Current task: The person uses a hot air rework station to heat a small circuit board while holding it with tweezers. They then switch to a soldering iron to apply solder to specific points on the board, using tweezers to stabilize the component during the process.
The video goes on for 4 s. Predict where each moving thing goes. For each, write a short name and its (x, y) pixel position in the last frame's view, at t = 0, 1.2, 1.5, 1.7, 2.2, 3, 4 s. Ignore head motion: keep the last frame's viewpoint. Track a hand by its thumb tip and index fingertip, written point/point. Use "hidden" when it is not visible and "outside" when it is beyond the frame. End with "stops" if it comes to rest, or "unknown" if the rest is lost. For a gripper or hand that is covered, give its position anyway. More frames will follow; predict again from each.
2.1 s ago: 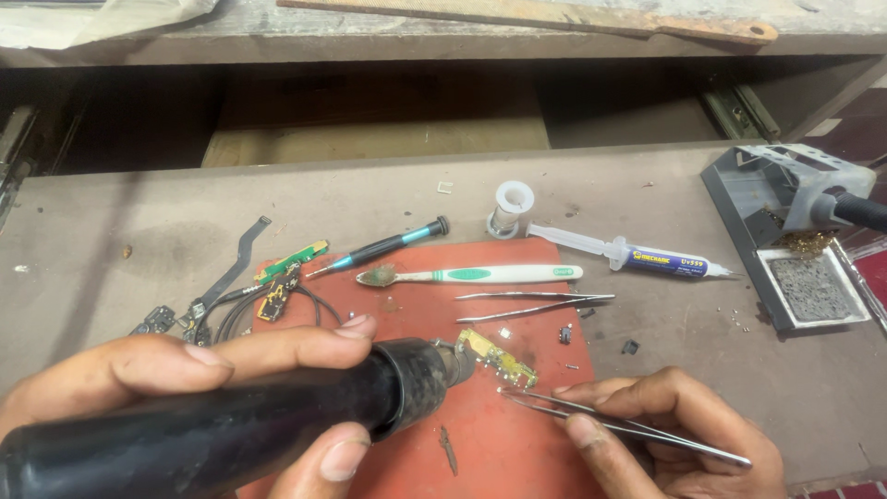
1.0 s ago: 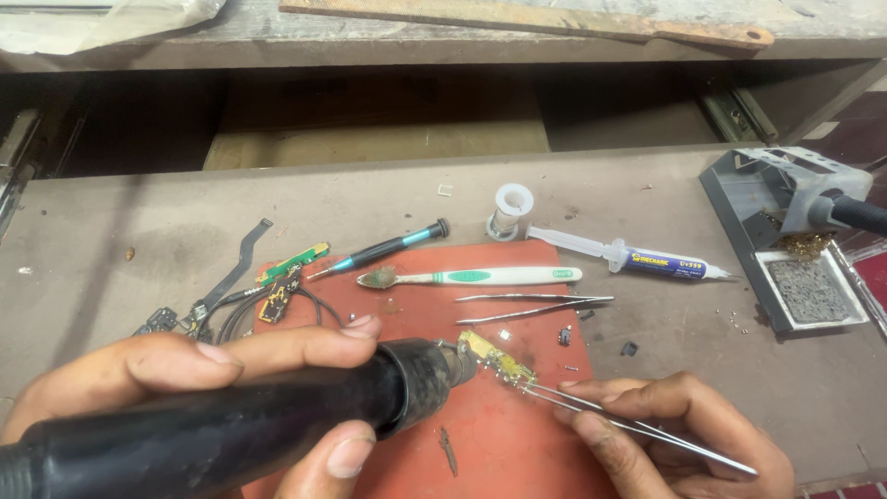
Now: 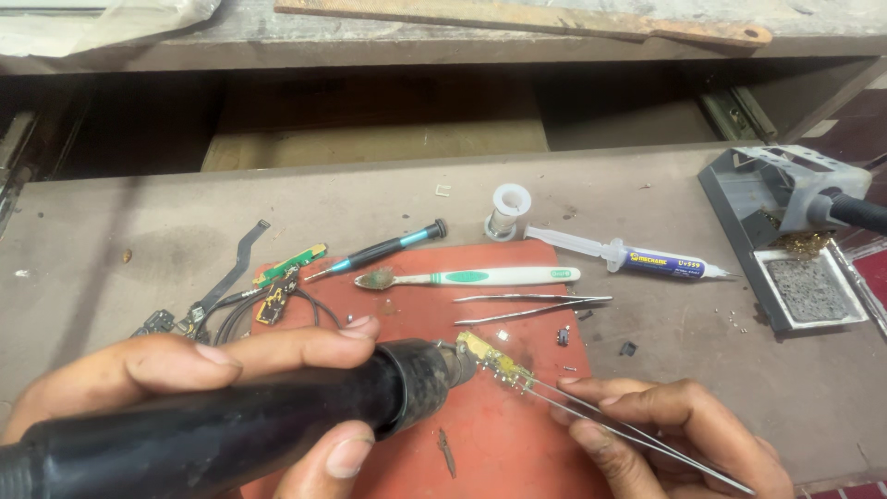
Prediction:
black hot air gun: (256, 428) (232, 421) (222, 420) (227, 420) (239, 418) (245, 416) (261, 417)
metal tweezers with perforated grip: (636, 435) (649, 419) (670, 400) (619, 384) (581, 363) (663, 414) (643, 461)
left hand: (332, 409)/(265, 373) (318, 391)/(197, 332) (315, 379)/(174, 328) (313, 398)/(208, 343) (312, 394)/(195, 336) (308, 401)/(211, 343) (330, 397)/(246, 349)
right hand: (590, 420)/(613, 420) (606, 402)/(622, 395) (618, 384)/(633, 374) (579, 384)/(591, 369) (537, 361)/(548, 348) (611, 403)/(630, 393) (606, 443)/(631, 447)

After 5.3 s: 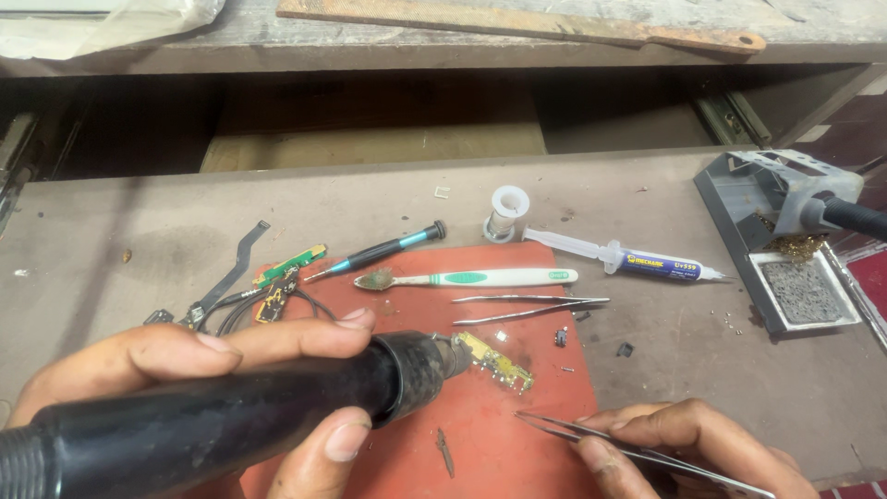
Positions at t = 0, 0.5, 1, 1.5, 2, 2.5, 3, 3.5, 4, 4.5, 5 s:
black hot air gun: (259, 413) (258, 413) (255, 412) (269, 412) (265, 410) (244, 408) (256, 420) (274, 425) (285, 429) (297, 432) (300, 432)
metal tweezers with perforated grip: (643, 456) (641, 457) (655, 451) (661, 430) (600, 396) (595, 389) (619, 404) (633, 423) (626, 428) stops
left hand: (332, 392)/(246, 348) (229, 365)/(325, 336) (328, 398)/(237, 346) (338, 401)/(251, 352) (335, 393)/(257, 348) (325, 391)/(218, 334) (300, 413)/(251, 353) (349, 418)/(260, 357) (361, 422)/(271, 350) (376, 433)/(292, 361) (382, 434)/(296, 362)
right hand: (600, 438)/(628, 443) (597, 436)/(624, 439) (616, 426)/(633, 439) (624, 411)/(644, 424) (564, 396)/(575, 393) (558, 387)/(565, 383) (581, 397)/(597, 392) (590, 408)/(611, 414) stops

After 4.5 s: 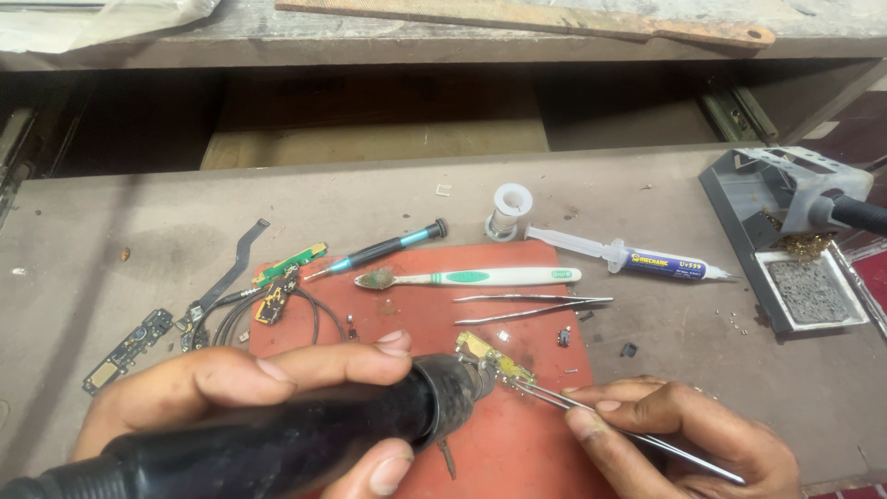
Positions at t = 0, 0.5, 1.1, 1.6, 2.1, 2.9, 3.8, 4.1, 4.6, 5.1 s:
black hot air gun: (297, 438) (300, 439) (303, 444) stops
left hand: (378, 438)/(292, 366) (384, 439)/(295, 367) (396, 439)/(296, 370) (395, 444)/(310, 377) (398, 445)/(307, 377) (411, 446)/(319, 379) (391, 447)/(307, 374) (392, 449)/(307, 374) (391, 445)/(304, 381) (388, 442)/(301, 377)

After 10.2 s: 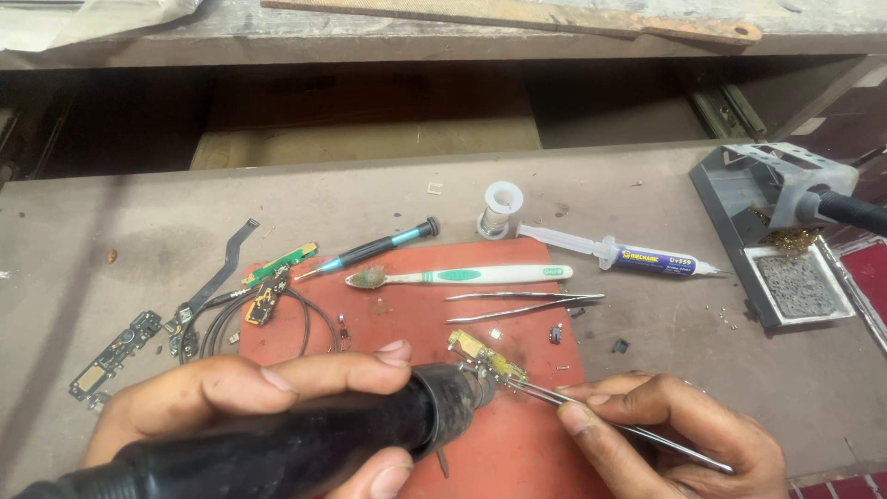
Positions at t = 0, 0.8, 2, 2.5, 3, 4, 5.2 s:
black hot air gun: (295, 446) (294, 447) (298, 445) (295, 446) (290, 445) (178, 410) (218, 440)
left hand: (380, 444)/(291, 377) (382, 447)/(287, 378) (382, 447)/(294, 382) (377, 440)/(291, 377) (377, 441)/(284, 373) (207, 416)/(201, 342) (213, 424)/(246, 360)

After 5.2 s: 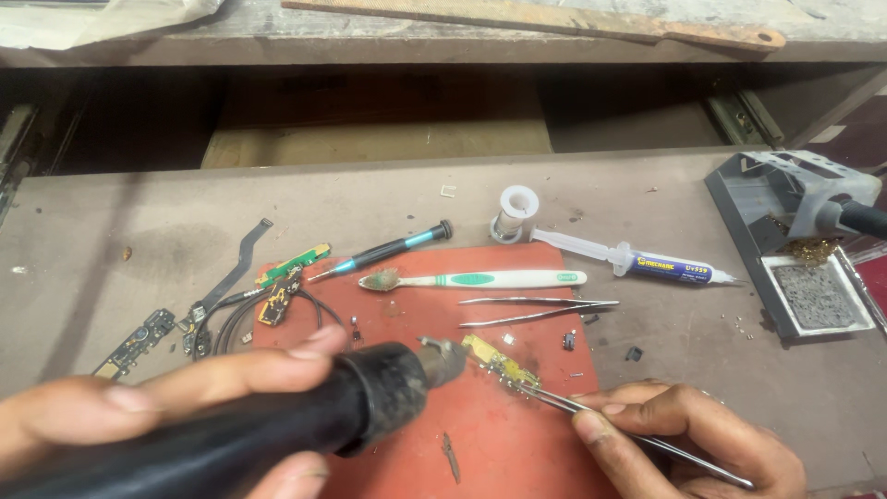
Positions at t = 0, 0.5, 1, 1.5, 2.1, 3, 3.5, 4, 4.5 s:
black hot air gun: (236, 438) (315, 452) (332, 455) (276, 445) (210, 424) (320, 453) (343, 457) (338, 456) (332, 456)
left hand: (232, 422)/(263, 359) (385, 460)/(296, 388) (404, 459)/(308, 388) (333, 462)/(264, 392) (254, 429)/(212, 369) (373, 475)/(303, 406) (386, 487)/(319, 406) (382, 485)/(317, 404) (387, 471)/(313, 398)

